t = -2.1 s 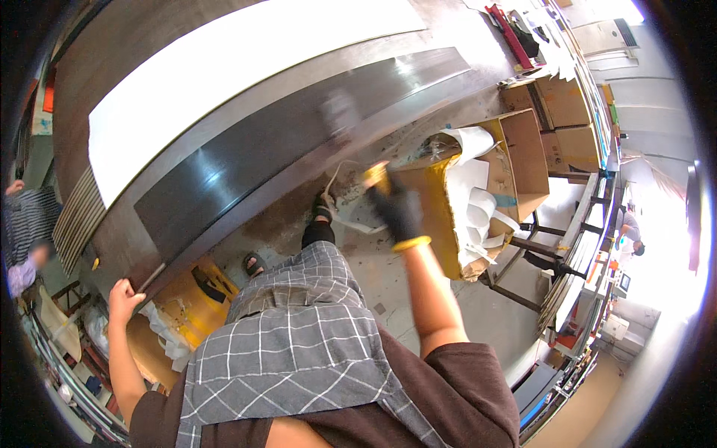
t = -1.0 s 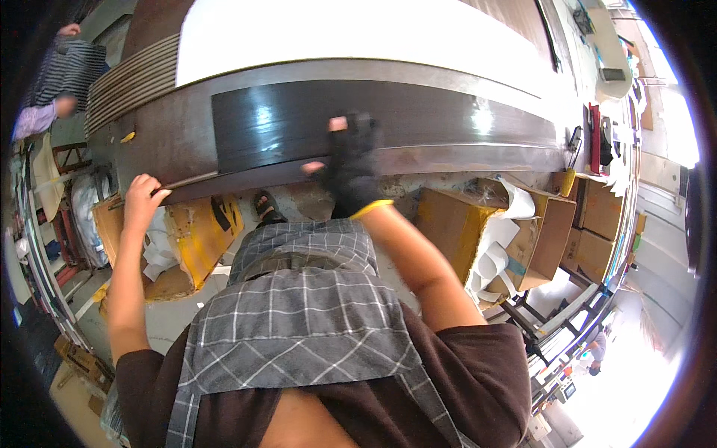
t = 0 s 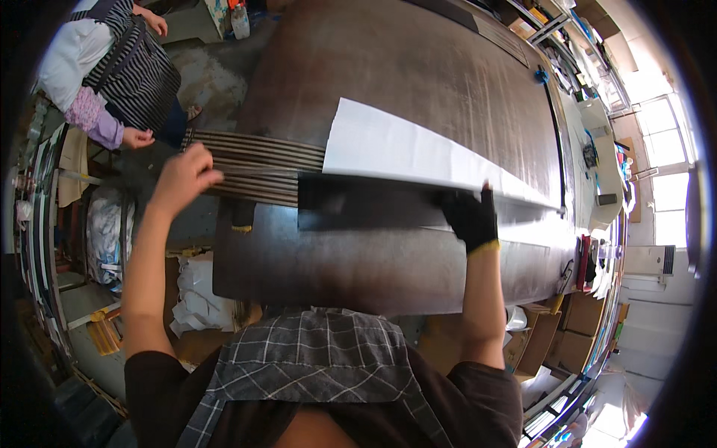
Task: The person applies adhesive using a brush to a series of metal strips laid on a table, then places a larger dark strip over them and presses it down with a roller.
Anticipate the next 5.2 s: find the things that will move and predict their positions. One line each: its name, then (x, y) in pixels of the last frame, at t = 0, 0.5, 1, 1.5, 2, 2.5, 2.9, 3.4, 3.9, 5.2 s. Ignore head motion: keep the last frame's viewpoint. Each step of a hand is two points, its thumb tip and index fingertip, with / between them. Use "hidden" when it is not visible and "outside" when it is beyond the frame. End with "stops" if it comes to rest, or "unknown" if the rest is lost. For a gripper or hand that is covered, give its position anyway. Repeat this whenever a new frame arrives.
metal rod with dark sheet: (420, 204) (363, 75) (430, 83) hidden hidden hidden hidden hidden hidden hidden
metal rod with dark sheet: hidden hidden hidden (279, 204) (382, 268) (419, 299) (461, 298) (442, 298) (406, 297) (488, 284)
white backing paper strip: hidden hidden hidden (447, 207) (440, 247) (459, 289) (445, 267) (459, 267) (456, 285) (530, 276)
left hand: (220, 175)/(204, 169) (205, 79)/(196, 74) (156, 170)/(149, 170) (181, 175)/(187, 184) (160, 221)/(170, 225) (257, 267)/(244, 254) (246, 276)/(239, 268) (298, 283)/(287, 275) (306, 281)/(293, 277) (519, 294)/(509, 286)
right hand: (455, 196)/(448, 202) (389, 94)/(390, 92) (450, 213)/(472, 198) (293, 240)/(312, 203) (435, 261)/(413, 245) (435, 291)/(455, 281) (526, 282)/(540, 280) (476, 288)/(500, 272) (353, 292)/(361, 280) (500, 283)/(508, 276)

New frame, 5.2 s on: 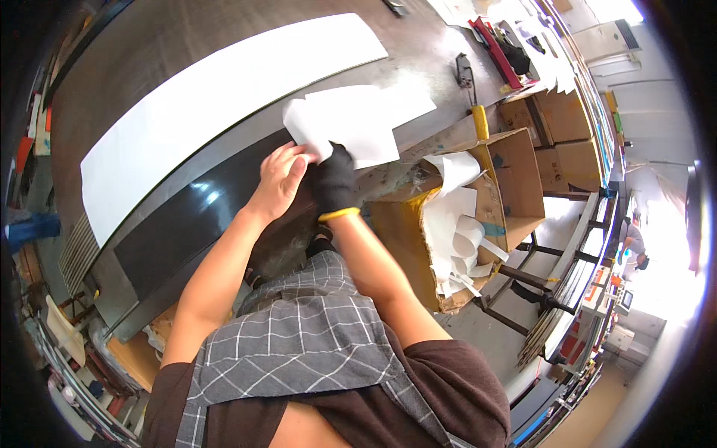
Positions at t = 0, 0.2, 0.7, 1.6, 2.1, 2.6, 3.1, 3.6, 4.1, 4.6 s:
metal rod with dark sheet: (230, 196) (313, 144) (310, 147) (205, 210) (229, 179) (248, 174) (234, 178) (240, 178) (236, 180) (233, 183)
white backing paper strip: (353, 121) (520, 123) (468, 216) hidden hidden hidden hidden hidden hidden hidden
yellow-handled hand iron: (472, 95) (472, 95) (472, 95) (230, 255) (270, 206) (379, 135) (243, 221) (328, 161) (299, 181) (272, 201)
left hand: (305, 168)/(309, 162) (351, 164)/(350, 156) (275, 218)/(270, 207) (135, 306)/(129, 308) (134, 308)/(127, 308) stops
right hand: (323, 159)/(330, 144) (527, 165)/(528, 165) (456, 188)/(471, 194) (264, 280)/(270, 266) (292, 235)/(311, 217) (395, 161)/(399, 159) (273, 253)/(284, 233) (357, 198)/(363, 187) (320, 216)/(337, 204) (303, 238)/(316, 222)

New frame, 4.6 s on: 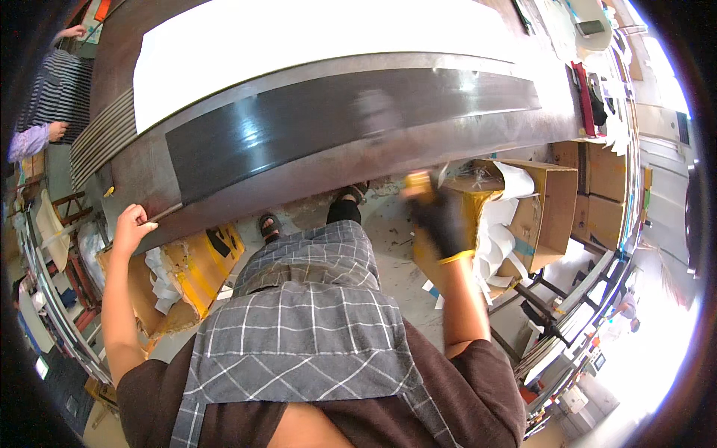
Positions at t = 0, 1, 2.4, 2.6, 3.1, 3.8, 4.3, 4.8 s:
metal rod with dark sheet: (336, 112) (401, 98) (294, 138) (258, 127) outside outside hidden hidden
metal rod with dark sheet: hidden hidden hidden hidden hidden (163, 150) (196, 109) (275, 160)
white backing paper strip: hidden hidden hidden hidden hidden (256, 48) (227, 44) (343, 108)
yellow-handled hand iron: (398, 146) (564, 126) stops
left hand: (151, 227)/(139, 223) (138, 232)/(131, 226) (138, 230)/(127, 229) (99, 205)/(89, 204) (68, 91)/(63, 95) (83, 190)/(88, 192) (66, 181)/(73, 183) (105, 221)/(112, 221)
right hand: (410, 195)/(420, 183) (516, 106)/(536, 104) (314, 156)/(306, 147) (294, 93)/(280, 104) outside (248, 77)/(256, 34) (170, 132)/(176, 129) (271, 144)/(262, 160)

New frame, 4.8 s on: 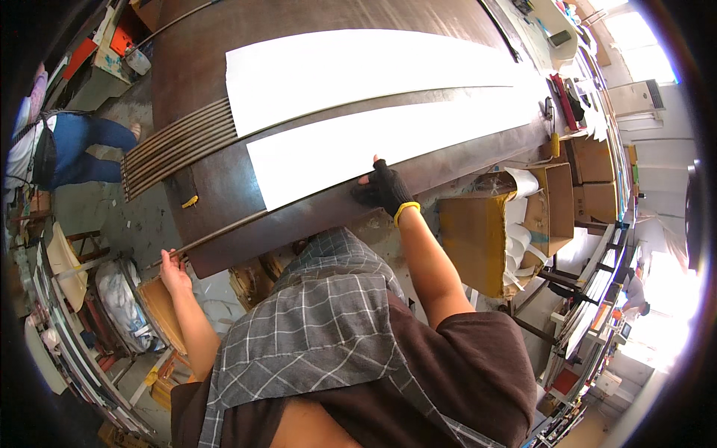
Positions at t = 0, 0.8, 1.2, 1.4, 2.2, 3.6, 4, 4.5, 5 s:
metal rod with dark sheet: (353, 179) (397, 173) (383, 181) (391, 173) (379, 173) (370, 142) (370, 143) (457, 124) (467, 124)
white backing paper strip: (387, 137) (365, 163) (391, 151) (404, 136) (412, 128) (455, 108) (431, 117) (539, 161) (501, 248)
left hand: (160, 251)/(167, 251) (209, 256)/(199, 254) (249, 235)/(238, 231) (261, 224)/(247, 225) (264, 223)/(249, 225) (255, 226)/(240, 227) (380, 167)/(370, 157) (492, 147)/(482, 142) (477, 151)/(477, 123)
right hand: (373, 158)/(358, 174) (503, 122)/(519, 115) (460, 147)/(473, 120) (346, 208)/(354, 159) (313, 197)/(319, 187) (490, 129)/(502, 127) (476, 151)/(485, 134) (582, 183)/(583, 185) (527, 235)/(525, 247)

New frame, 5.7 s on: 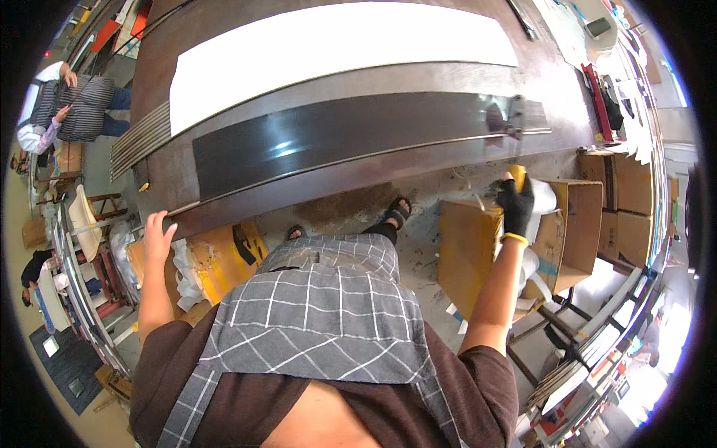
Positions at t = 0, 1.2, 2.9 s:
metal rod with dark sheet: (342, 132) (350, 135) (358, 139)
yellow-handled hand iron: (516, 146) (487, 141) (562, 156)
right hand: (506, 174)/(511, 170) (500, 183)/(502, 180) (561, 165)/(559, 168)

